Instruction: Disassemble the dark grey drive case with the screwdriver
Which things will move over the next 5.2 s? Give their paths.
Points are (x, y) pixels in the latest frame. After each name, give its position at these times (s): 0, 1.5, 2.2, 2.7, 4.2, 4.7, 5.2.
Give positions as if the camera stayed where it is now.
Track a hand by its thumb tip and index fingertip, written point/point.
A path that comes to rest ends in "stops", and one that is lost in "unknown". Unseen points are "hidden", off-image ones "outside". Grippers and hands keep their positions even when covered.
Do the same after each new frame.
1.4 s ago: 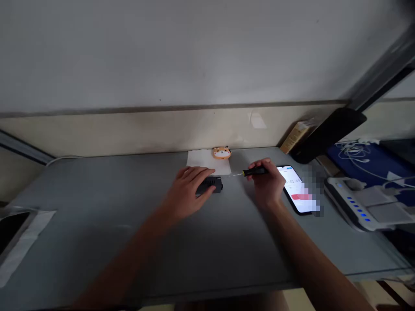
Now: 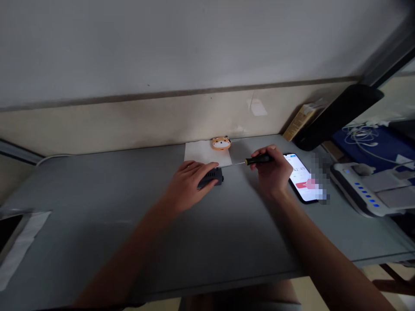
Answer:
black and yellow screwdriver: (253, 161) (260, 157) (268, 158) (245, 190) (245, 173) stops
left hand: (215, 178)/(218, 167) (209, 180)/(221, 172) (196, 176)/(194, 168) (200, 175)/(199, 176) (197, 169)/(198, 174) (197, 162)/(198, 164) (194, 161)/(196, 162)
right hand: (268, 148)/(266, 155) (273, 146)/(273, 152) (277, 141)/(276, 151) (242, 177)/(240, 183) (262, 146)/(253, 164) (257, 144)/(253, 164) (254, 147)/(251, 166)

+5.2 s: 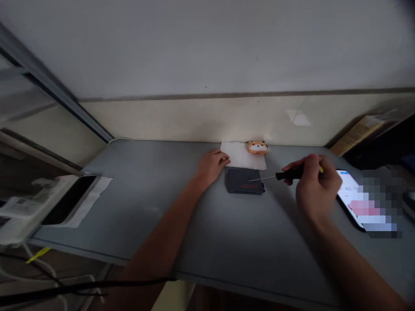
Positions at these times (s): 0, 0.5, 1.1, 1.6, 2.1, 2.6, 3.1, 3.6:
black and yellow screwdriver: (287, 175) (290, 176) (296, 175) (300, 175) (281, 177) (275, 190) (291, 180) (301, 175)
dark grey drive case cover: (244, 181) (244, 181) (244, 181) (240, 185) (230, 185) stops
dark grey drive case base: (244, 182) (244, 182) (244, 182) (239, 187) (230, 187) stops
left hand: (227, 160)/(228, 161) (218, 160)/(226, 155) (232, 163)/(235, 162) (238, 188)/(240, 174) (228, 173)/(240, 167) (229, 173)/(240, 168) (250, 189)/(250, 179) (233, 158)/(231, 162)
right hand: (307, 147)/(297, 169) (315, 148)/(299, 170) (320, 151)/(306, 170) (327, 153)/(313, 168) (300, 154)/(286, 173) (292, 160)/(280, 181) (323, 151)/(304, 172) (331, 148)/(315, 167)

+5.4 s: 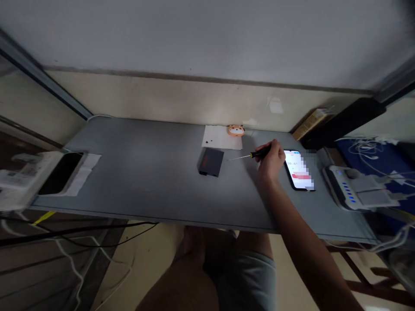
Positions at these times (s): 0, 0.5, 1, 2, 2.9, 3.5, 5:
black and yellow screwdriver: (257, 154) (259, 158) (261, 160) (250, 164) (244, 156) (247, 156) (232, 144)
dark grey drive case cover: (211, 162) (211, 162) (222, 167) (224, 164) (234, 161) (238, 161) (242, 164)
dark grey drive case base: (211, 163) (211, 163) (222, 169) (221, 165) (214, 162) (214, 162) (218, 163)
right hand: (277, 137)/(270, 147) (278, 134)/(266, 151) (277, 148)/(266, 161) (255, 153)/(252, 166) (249, 141)/(243, 155) (253, 140)/(248, 154) (234, 128)/(233, 132)

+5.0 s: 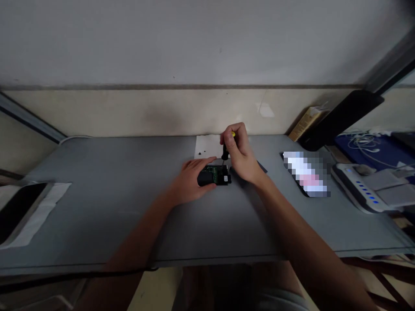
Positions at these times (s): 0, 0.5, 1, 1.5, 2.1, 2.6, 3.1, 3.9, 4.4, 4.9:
black and yellow screwdriver: (226, 151) (235, 150) (237, 149) (232, 144) (236, 145) stops
left hand: (214, 183)/(216, 159) (214, 182)/(218, 167) (215, 183)/(219, 175) stops
right hand: (226, 132)/(225, 137) (237, 129)/(237, 139) (248, 125)/(237, 135) (246, 122)/(231, 137) (255, 118)/(236, 135) (257, 121)/(239, 137) (256, 121)/(238, 138) (252, 123)/(237, 143) (255, 123)/(241, 143) (255, 119)/(240, 141)

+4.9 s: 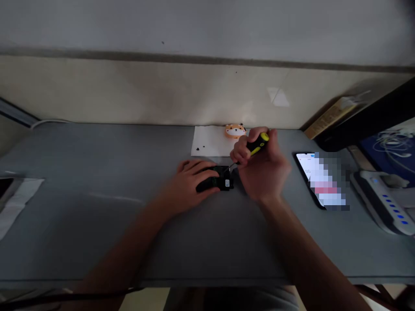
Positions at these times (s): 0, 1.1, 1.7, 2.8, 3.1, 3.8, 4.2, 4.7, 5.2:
black and yellow screwdriver: (251, 149) (243, 154) (247, 156) (244, 160) (248, 155) (291, 147) (292, 146) (346, 149) (300, 143)
small black screw: hidden hidden hidden hidden (208, 173) (212, 152) (233, 144) (230, 148) (230, 148)
left hand: (218, 186)/(219, 177) (219, 186)/(220, 168) (219, 187)/(221, 167) (208, 182)/(208, 177) (206, 175)/(206, 177) (212, 151)/(208, 154) (234, 143)/(233, 144) (226, 188)/(232, 164) (227, 186)/(237, 166)
right hand: (281, 115)/(255, 143) (269, 120)/(243, 154) (273, 125)/(247, 155) (274, 123)/(254, 153) (277, 123)/(259, 149) (326, 122)/(306, 140) (324, 117)/(305, 138) (381, 108)/(346, 139) (288, 135)/(278, 147)

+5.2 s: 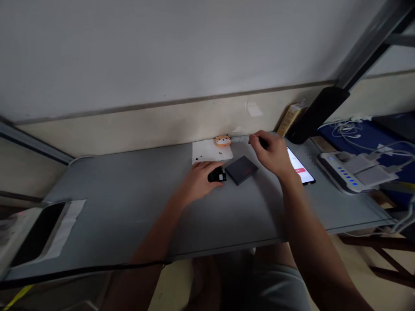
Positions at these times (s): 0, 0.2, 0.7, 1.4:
black and yellow screwdriver: (258, 141) (253, 152) (243, 161) (239, 158)
green circuit board: (218, 175) (225, 196) stops
left hand: (221, 182)/(226, 165) (229, 199)/(234, 183) (215, 184)/(215, 171) (198, 183)/(198, 172)
right hand: (248, 138)/(247, 146) (240, 155)/(241, 155) (235, 169)/(235, 162) (232, 162)/(233, 161)

